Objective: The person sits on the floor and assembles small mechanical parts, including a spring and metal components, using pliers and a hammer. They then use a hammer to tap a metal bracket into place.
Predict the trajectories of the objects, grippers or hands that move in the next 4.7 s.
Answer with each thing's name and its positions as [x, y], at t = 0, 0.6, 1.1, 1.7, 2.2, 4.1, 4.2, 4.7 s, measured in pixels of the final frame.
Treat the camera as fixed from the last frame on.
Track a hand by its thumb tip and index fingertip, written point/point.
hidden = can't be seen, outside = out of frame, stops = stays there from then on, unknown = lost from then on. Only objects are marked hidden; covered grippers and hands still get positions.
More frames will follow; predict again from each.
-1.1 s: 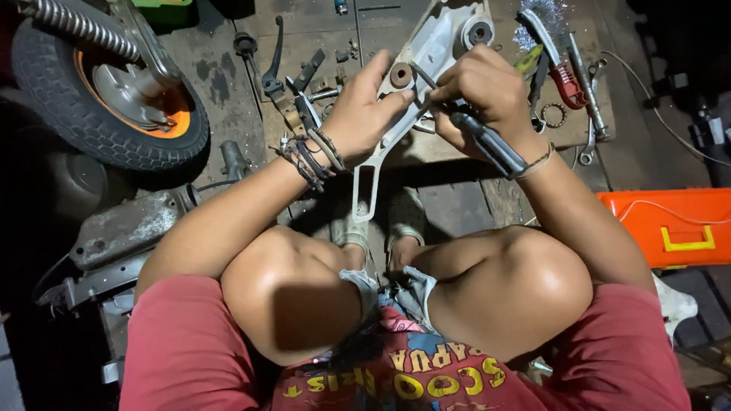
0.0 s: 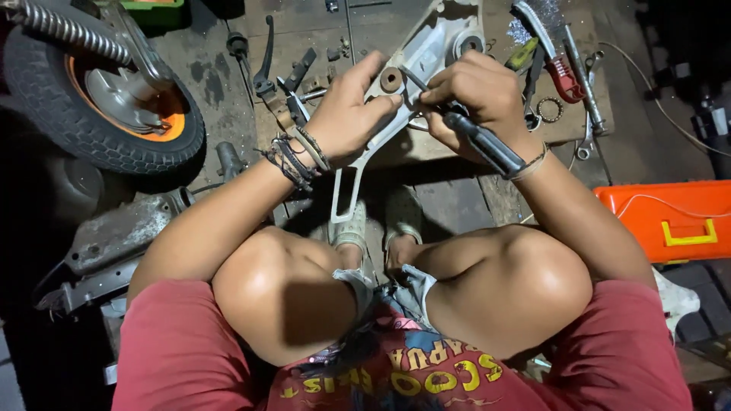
silver cast metal bracket: [411, 80] [412, 81] [404, 80] [412, 75] [411, 79] [378, 73] [384, 66] [390, 35]
black-handled screwdriver: [463, 126] [461, 127] [472, 119] [467, 125] [493, 113] [480, 82] stops
left hand: [392, 101]/[395, 76] [389, 103]/[387, 83] [387, 104]/[383, 70] [394, 103]/[376, 50] [395, 97]/[397, 81] [341, 36]/[367, 9] [346, 36]/outside [363, 37]/[390, 37]
right hand: [426, 111]/[429, 100] [430, 117]/[430, 103] [430, 104]/[439, 93] [432, 105]/[440, 96] [454, 87]/[469, 81] [424, 75]/[446, 86] [419, 79]/[443, 89] [418, 90]/[440, 101]

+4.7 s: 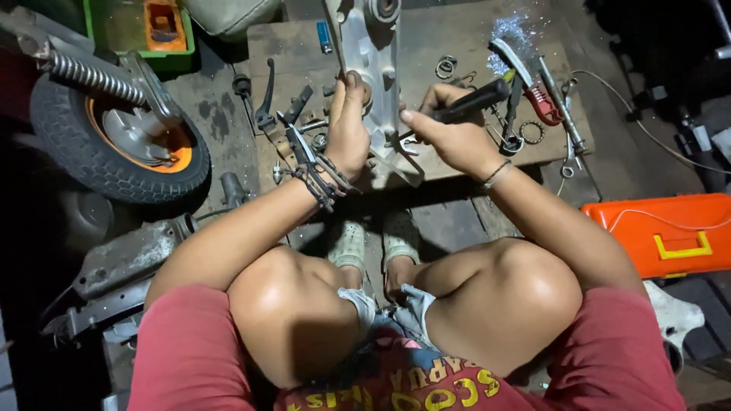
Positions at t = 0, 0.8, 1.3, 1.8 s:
silver cast metal bracket: [376, 74] [377, 60] [376, 42] [323, 54]
black-handled screwdriver: [455, 111] [458, 113] [447, 107] [402, 114]
left hand: [351, 77]/[376, 76] [354, 52]/[365, 92] [360, 33]/[353, 35] [297, 58]/[324, 56]
right hand: [403, 120]/[425, 129] [405, 118]/[421, 125] [399, 111]/[414, 112] [358, 115]/[378, 113]

